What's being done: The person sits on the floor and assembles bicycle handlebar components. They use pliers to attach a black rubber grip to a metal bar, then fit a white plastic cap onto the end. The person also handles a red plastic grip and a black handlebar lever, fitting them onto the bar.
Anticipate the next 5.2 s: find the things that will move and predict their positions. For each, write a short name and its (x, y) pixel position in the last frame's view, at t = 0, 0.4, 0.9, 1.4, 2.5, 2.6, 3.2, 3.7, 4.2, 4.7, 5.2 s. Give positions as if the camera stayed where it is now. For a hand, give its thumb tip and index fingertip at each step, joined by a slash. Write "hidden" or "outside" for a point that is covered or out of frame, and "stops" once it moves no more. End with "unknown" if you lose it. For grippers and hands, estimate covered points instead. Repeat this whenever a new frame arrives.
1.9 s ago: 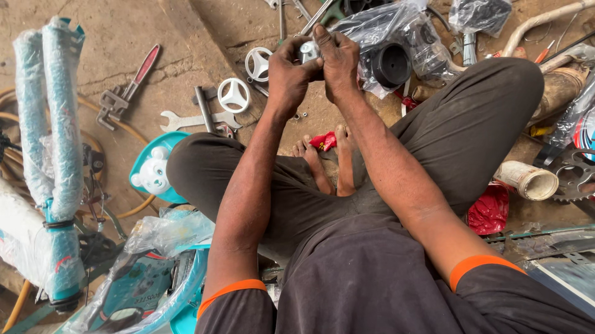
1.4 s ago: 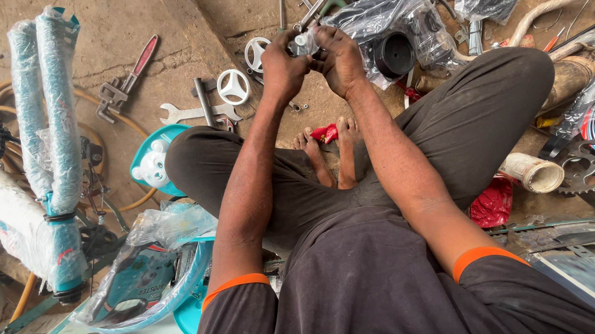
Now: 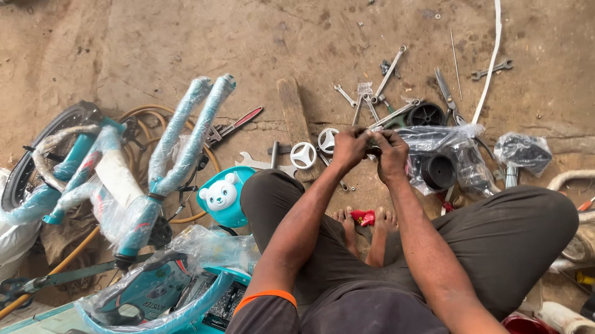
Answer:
small clear plastic bag: (373, 141) (381, 139) (380, 145) (366, 127) (348, 184) stops
bunch of metal clips and nuts: hidden hidden (381, 144) (371, 158) (364, 175) stops
black metal bracket arm: hidden hidden hidden hidden hidden hidden (350, 144) (344, 138) (341, 136) (341, 131) (314, 114)
clear plastic sleeve: hidden hidden hidden hidden hidden hidden (351, 149) (348, 142) (345, 137) (341, 131) (314, 114)
left hand: (370, 132)/(368, 132) (373, 142)/(369, 131) (379, 140)/(380, 132) (355, 124)/(354, 119) (342, 160)/(343, 158) (357, 168)/(350, 161) (344, 111)/(354, 120) (312, 108)/(318, 109) (313, 107)/(322, 111) (319, 104)/(328, 107) (335, 106)/(331, 112)
right hand: (378, 135)/(377, 133) (394, 132)/(386, 130) (391, 134)/(376, 132) (373, 148)/(366, 147) (409, 152)/(412, 153) (415, 145)/(420, 146) (405, 135)/(403, 133) (371, 185)/(372, 151) (394, 143)/(389, 147) (371, 154)/(370, 149) (362, 151)/(363, 157)

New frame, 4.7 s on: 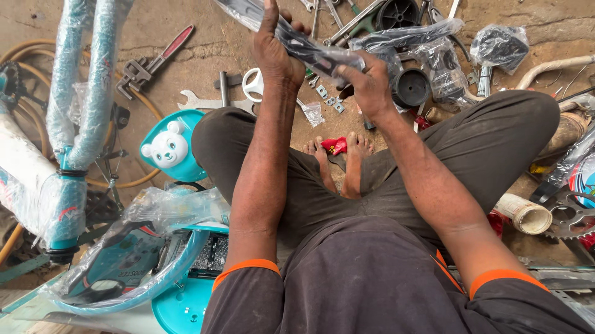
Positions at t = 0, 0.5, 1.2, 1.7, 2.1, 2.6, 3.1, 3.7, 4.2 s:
black metal bracket arm: (299, 45) (261, 26) (290, 2) (283, 9) (290, 9) (318, 58) (329, 41) (360, 15) (335, 61)
clear plastic sleeve: (299, 45) (261, 26) outside (286, 11) (295, 17) (251, 21) outside hidden hidden
left hand: (264, 8)/(278, 12) (286, 9)/(283, 18) outside/(308, 8) outside/(305, 9) (303, 5)/(314, 9) outside outside outside (336, 9)/(331, 20)
right hand: (339, 70)/(337, 64) (327, 69)/(329, 76) (327, 64)/(328, 71) (343, 48)/(336, 55) (323, 75)/(323, 65) (338, 101)/(343, 82) (327, 68)/(332, 62) (337, 51)/(345, 37) (398, 44)/(398, 47)

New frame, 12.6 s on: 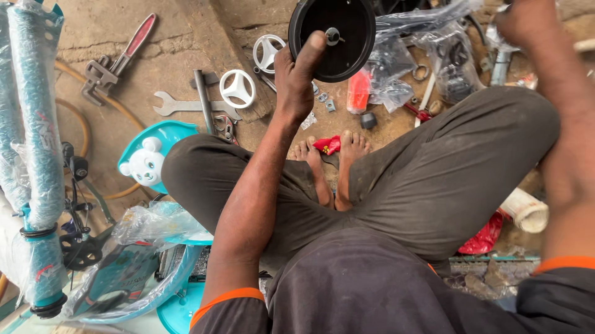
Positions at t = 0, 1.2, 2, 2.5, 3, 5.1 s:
black metal bracket arm: hidden hidden hidden (267, 123) (252, 105) (204, 113)
black training wheel: (332, 35) (323, 56) (337, 75) (326, 65) (336, 73) (299, 57)
metal pliers: hidden (519, 137) (379, 136) (317, 152) (358, 146) (290, 132)
left hand: (316, 43)/(320, 56) (308, 62)/(314, 53) (327, 84)/(327, 62) (320, 78)/(310, 55) (333, 81)/(319, 54) (251, 41)/(259, 40)

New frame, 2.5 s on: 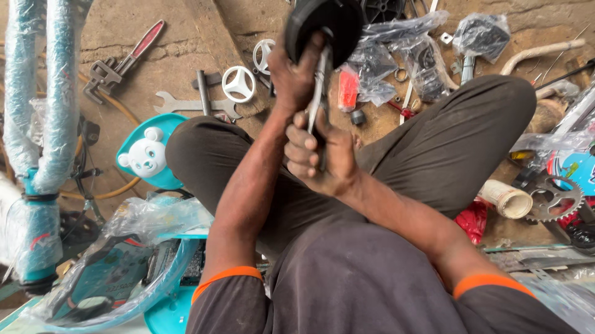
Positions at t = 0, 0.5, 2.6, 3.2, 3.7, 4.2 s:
black metal bracket arm: (271, 85) (259, 65) (210, 92) (212, 78) (226, 81) (237, 76)
black training wheel: (324, 30) (333, 34) (301, 40) (307, 40) (311, 38) (307, 23)
metal pliers: (320, 93) (353, 96) (288, 116) stops
white three-spoke hub cap: (239, 83) (239, 83) hidden (305, 36) (309, 33) (311, 19)
left hand: (320, 38)/(311, 24) (331, 42)/(319, 19) (257, 23)/(263, 26) (270, 14)/(278, 24) (285, 7)/(293, 25) (291, 10)/outside
right hand: (327, 112)/(306, 128) (360, 121)/(341, 113) unknown

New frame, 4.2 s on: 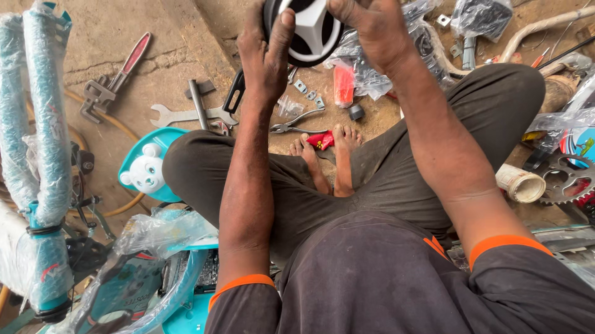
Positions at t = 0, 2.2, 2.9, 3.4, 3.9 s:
black metal bracket arm: (236, 91) hidden (472, 34) stops
black training wheel: (303, 28) hidden (526, 28) stops
left hand: (287, 20)/(281, 3) (226, 32)/(226, 47) (301, 26)/(291, 28) (331, 45)/(322, 35) (312, 46)/(312, 54)

